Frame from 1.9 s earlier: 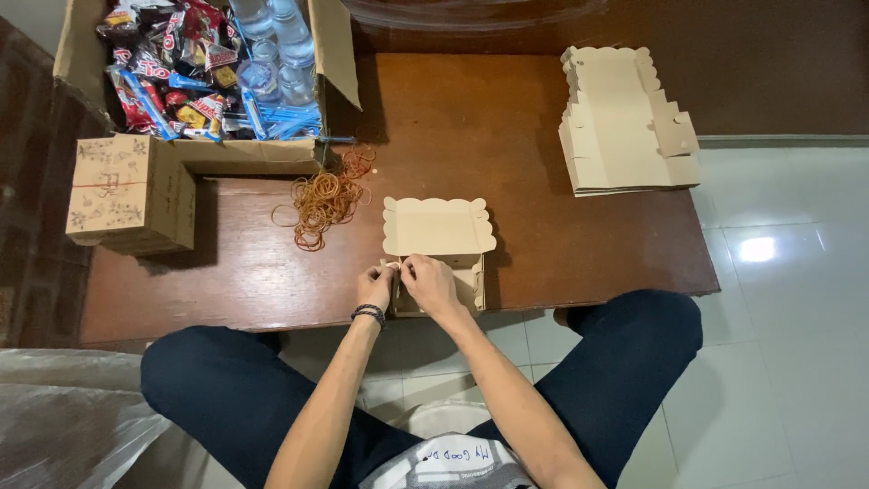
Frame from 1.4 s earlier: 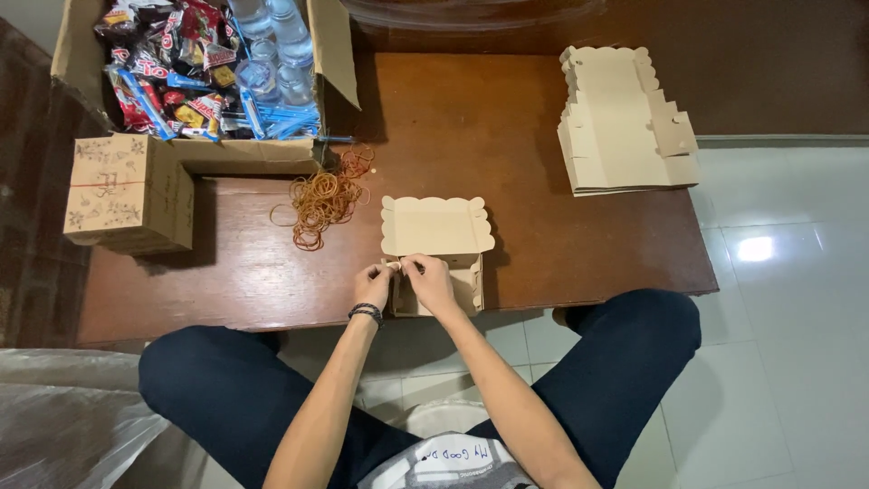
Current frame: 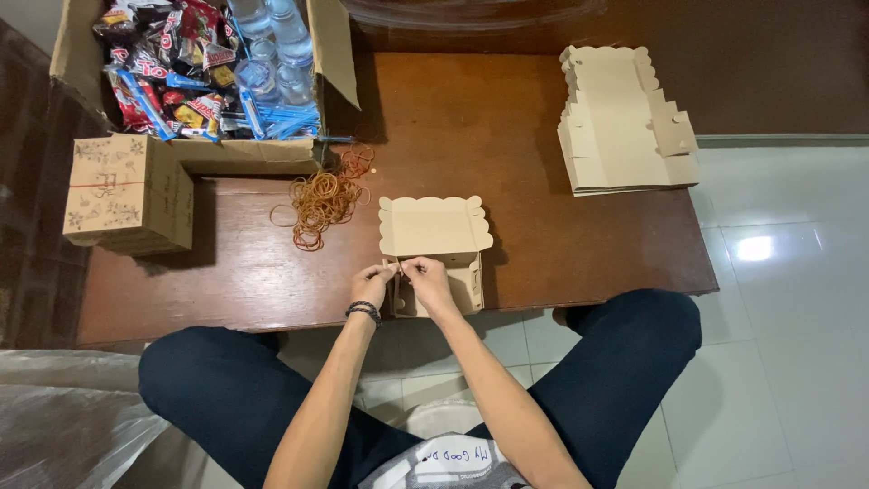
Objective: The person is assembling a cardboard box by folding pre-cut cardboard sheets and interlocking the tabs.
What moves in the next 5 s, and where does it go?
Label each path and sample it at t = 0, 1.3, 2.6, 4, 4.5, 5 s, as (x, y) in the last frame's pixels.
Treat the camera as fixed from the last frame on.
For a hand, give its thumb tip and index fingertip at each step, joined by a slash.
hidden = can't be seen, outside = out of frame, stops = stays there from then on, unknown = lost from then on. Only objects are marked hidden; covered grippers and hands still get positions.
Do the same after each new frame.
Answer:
left hand: (398, 268)/(396, 271) (393, 267)/(393, 269) (399, 259)/(383, 252) (381, 253)/(394, 249) (375, 258)/(394, 257) (377, 257)/(382, 233)
right hand: (403, 264)/(400, 264) (406, 274)/(404, 272) (482, 229)/(494, 211) (489, 251)/(479, 232) (475, 271)/(480, 229) (438, 263)/(445, 243)

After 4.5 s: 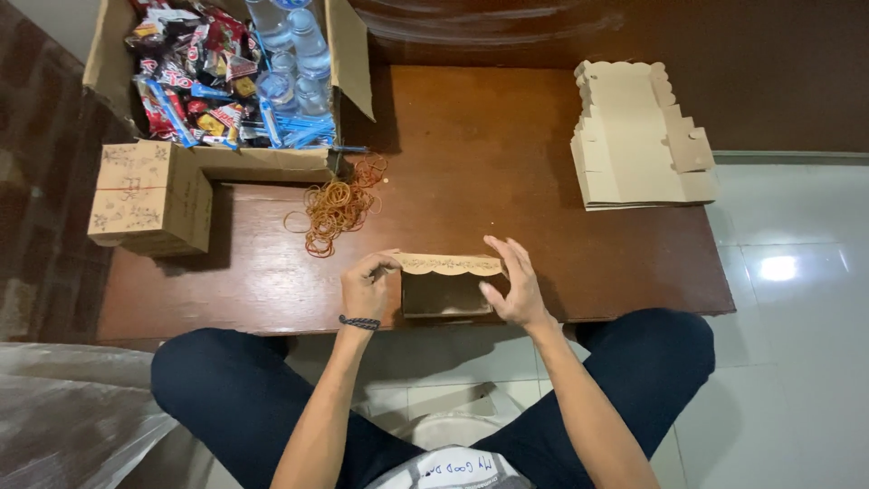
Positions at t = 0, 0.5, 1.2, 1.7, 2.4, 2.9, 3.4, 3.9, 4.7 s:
small cardboard box with scalloped lid: (447, 284) (440, 286) (448, 293) (454, 294) (454, 295) (455, 293) (455, 287) (461, 285) (471, 282)
left hand: (382, 267)/(401, 267) (384, 266)/(389, 243) (395, 265)/(413, 254) (401, 269)/(412, 266) (390, 278)/(408, 268) (382, 274)/(403, 265) (395, 265)/(402, 253) (407, 281)/(418, 266) (412, 285)/(421, 278)
right hand: (481, 283)/(487, 241) (444, 274)/(451, 254) (410, 269)/(418, 269) (414, 271)/(422, 271) (449, 272)/(455, 272) (496, 267)/(501, 269) (500, 263)/(521, 238) (414, 280)/(428, 284) (433, 286)/(437, 295)

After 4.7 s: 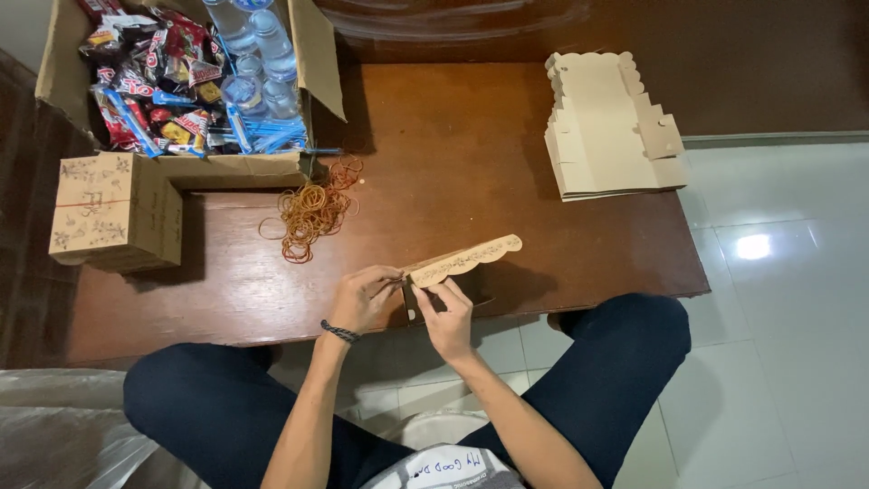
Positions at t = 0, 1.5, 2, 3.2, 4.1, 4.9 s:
small cardboard box with scalloped lid: (452, 278) (462, 273) (463, 274) (460, 271) (409, 297) (415, 287)
left hand: (393, 285)/(403, 277) (408, 286)/(415, 280) (398, 285)/(414, 281) (420, 291)/(420, 267) (351, 279)/(353, 246) (370, 277)/(341, 242)
right hand: (414, 284)/(419, 293) (423, 289)/(421, 286) (426, 289)/(422, 286) (431, 290)/(430, 296) (409, 310)/(403, 308) (462, 267)/(462, 271)

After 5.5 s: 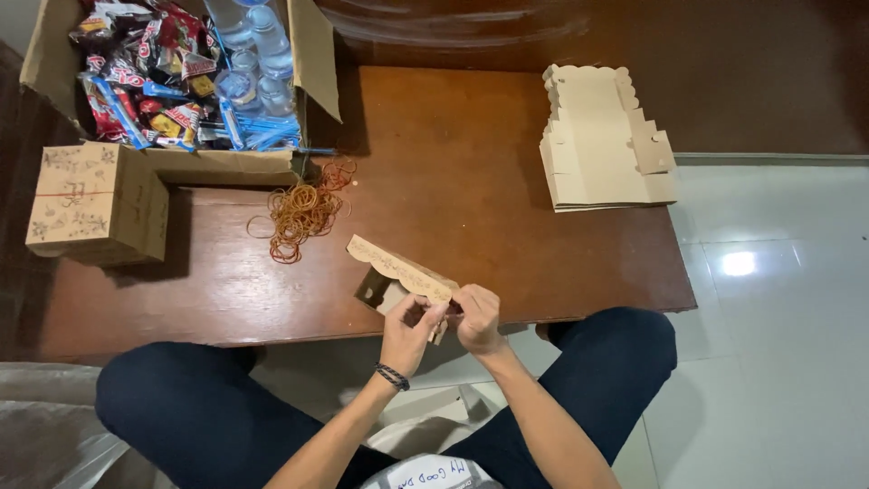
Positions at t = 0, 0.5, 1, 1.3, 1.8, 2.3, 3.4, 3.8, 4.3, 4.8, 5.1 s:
small cardboard box with scalloped lid: (403, 288) (386, 273) (379, 271) stops
left hand: (445, 302)/(440, 314) (423, 299)/(419, 312) (414, 289)/(416, 284) (413, 292)/(419, 284) (415, 294)/(420, 291) (415, 293)/(419, 294) (416, 295)/(420, 294) (418, 298)/(421, 291) (413, 300)/(420, 287) (415, 298)/(424, 288) (416, 299)/(425, 296)
right hand: (436, 296)/(448, 306) (434, 285)/(429, 285) (431, 286)/(429, 286) (429, 288)/(427, 286) (429, 288)/(427, 288) (429, 288)/(430, 287) (427, 289)/(427, 289) stops

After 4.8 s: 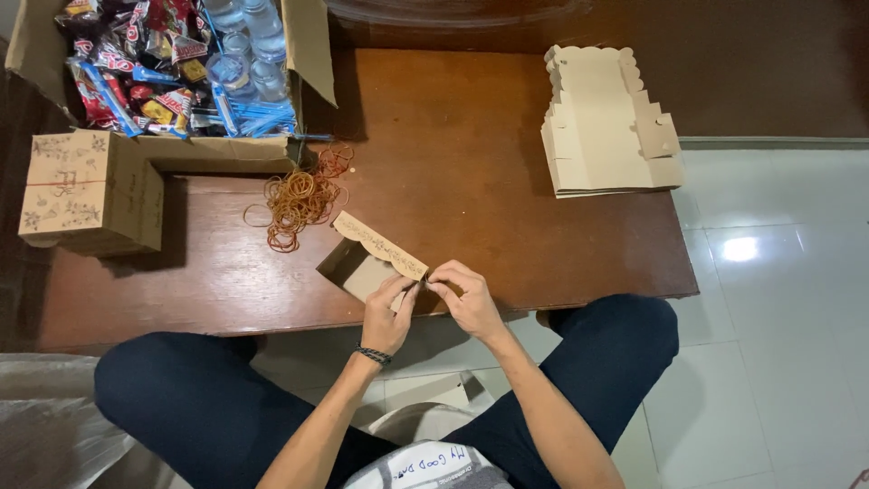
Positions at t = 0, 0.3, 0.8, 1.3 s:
right hand: (430, 282)/(426, 283) (429, 283)/(424, 284) (413, 294)/(427, 273) (416, 296)/(416, 266)

